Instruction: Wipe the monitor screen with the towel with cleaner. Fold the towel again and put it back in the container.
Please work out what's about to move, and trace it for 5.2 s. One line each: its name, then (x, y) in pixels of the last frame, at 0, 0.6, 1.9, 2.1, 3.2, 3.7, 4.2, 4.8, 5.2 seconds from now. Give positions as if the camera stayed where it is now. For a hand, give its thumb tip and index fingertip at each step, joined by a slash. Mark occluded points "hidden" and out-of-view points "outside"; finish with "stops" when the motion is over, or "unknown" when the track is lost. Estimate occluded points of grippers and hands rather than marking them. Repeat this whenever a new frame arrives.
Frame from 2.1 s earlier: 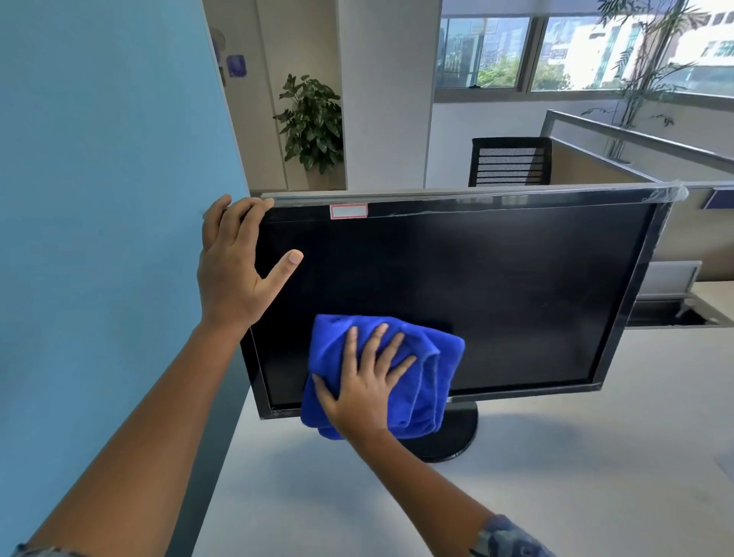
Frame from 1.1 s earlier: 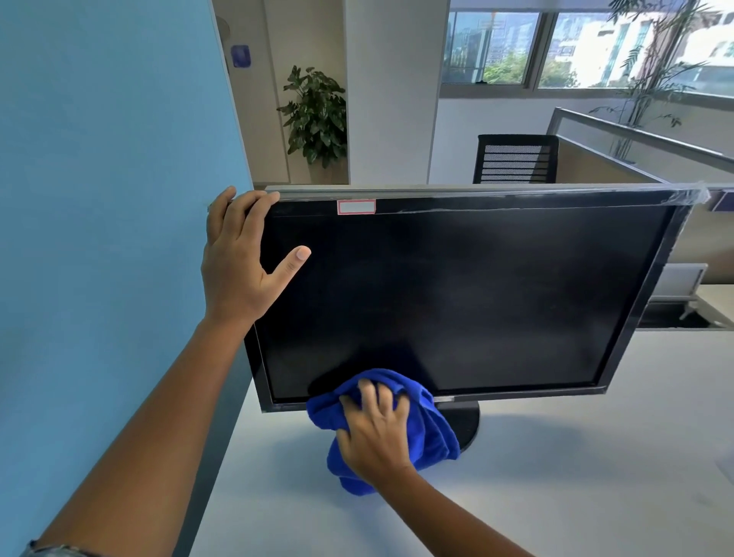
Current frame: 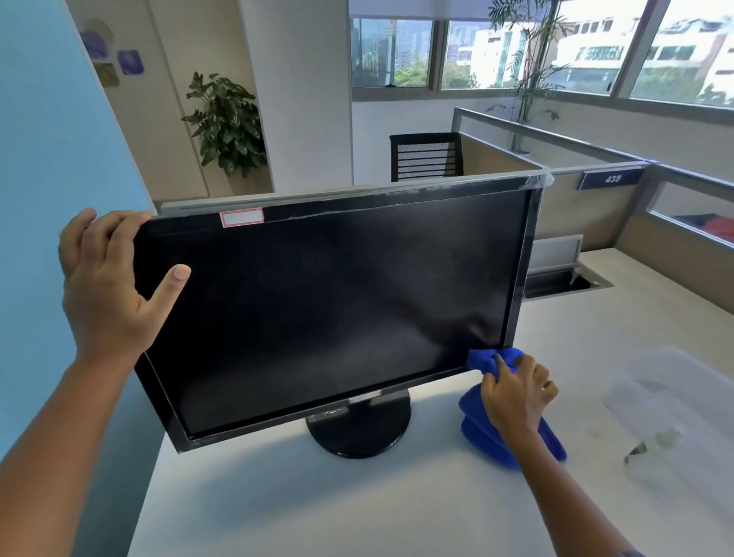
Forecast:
blue microfiber towel: (505, 411) (466, 297) (458, 352) (460, 323) (351, 375) (334, 477) (510, 535) stops
right hand: (498, 374)/(498, 366) (449, 302)/(458, 271) (429, 337)/(474, 321) (434, 295)/(484, 284) (307, 408)/(303, 355) (359, 436)/(334, 437) (533, 492)/(539, 483) (538, 491)/(529, 442) (518, 484)/(484, 434)

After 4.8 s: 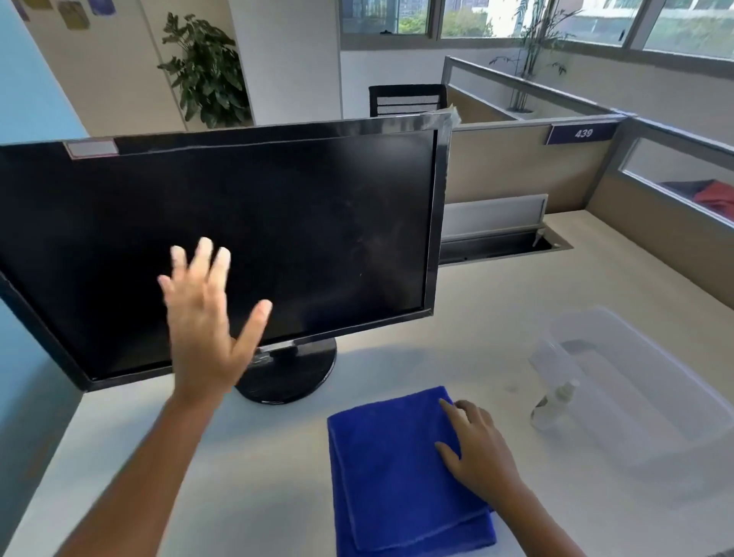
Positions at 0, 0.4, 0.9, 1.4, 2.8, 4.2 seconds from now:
blue microfiber towel: (407, 477) (411, 478) (417, 475) (415, 459) (440, 475) (672, 425)
left hand: (275, 313)/(246, 267) (373, 429)/(362, 394) (378, 420)/(367, 414) (405, 492)/(381, 436) (417, 469)/(409, 451) (693, 418)/(634, 406)
right hand: (434, 437)/(436, 393) (423, 431)/(400, 386) (434, 403)/(418, 397) (461, 479)/(442, 436) (483, 449)/(465, 427) (637, 381)/(632, 374)

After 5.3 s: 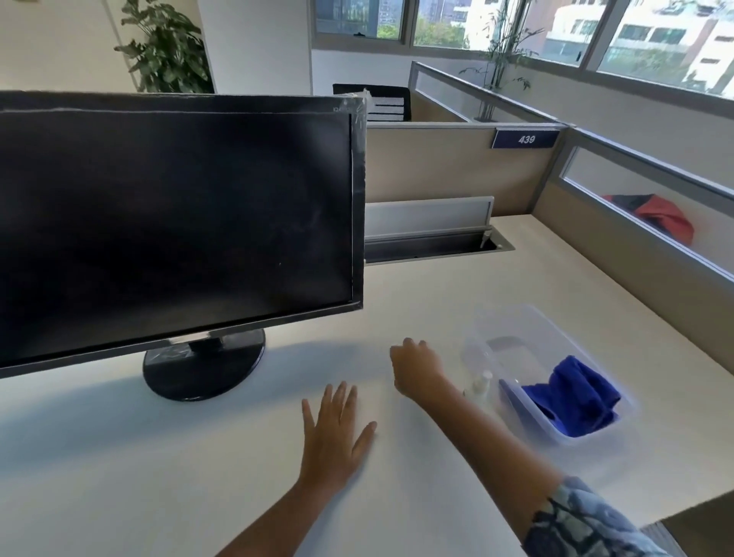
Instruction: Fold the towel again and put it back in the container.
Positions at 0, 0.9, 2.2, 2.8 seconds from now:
right hand: (405, 362)/(399, 352) (443, 340)/(427, 333) (480, 385)/(483, 373) (476, 377)/(484, 359)

